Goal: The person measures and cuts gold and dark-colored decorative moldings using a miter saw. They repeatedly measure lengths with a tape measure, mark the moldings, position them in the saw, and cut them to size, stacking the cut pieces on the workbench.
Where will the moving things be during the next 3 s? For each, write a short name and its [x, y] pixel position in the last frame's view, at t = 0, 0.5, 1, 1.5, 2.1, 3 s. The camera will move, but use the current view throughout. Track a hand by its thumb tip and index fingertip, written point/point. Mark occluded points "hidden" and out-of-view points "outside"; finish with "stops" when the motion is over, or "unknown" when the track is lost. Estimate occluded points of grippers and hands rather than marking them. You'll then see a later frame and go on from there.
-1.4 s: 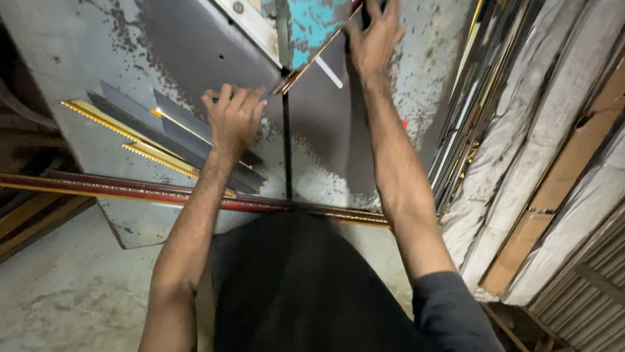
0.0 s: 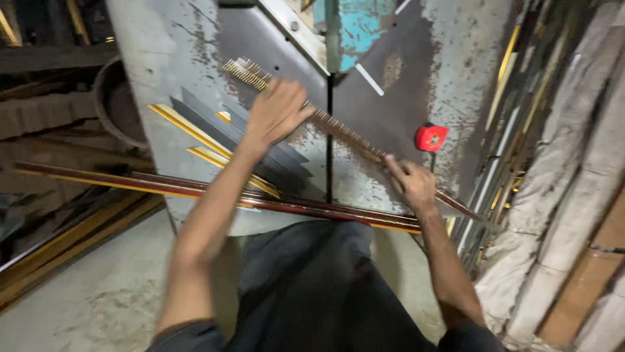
long dark red and gold molding strip: [359, 145] [374, 130] [422, 178] [397, 96] [365, 83] [371, 178]
short dark red and gold molding piece: hidden hidden [283, 62] [286, 126] [277, 140] [292, 160]
left hand: [310, 110]/[296, 94] [313, 53]/[266, 13] [296, 71]/[260, 25] [292, 133]/[285, 116] [306, 137]/[305, 134] [323, 124]/[295, 100]
right hand: [388, 169]/[384, 154] [385, 157]/[388, 143] [392, 151]/[393, 142] [399, 95]/[393, 81] [370, 69]/[401, 34] [396, 210]/[401, 195]

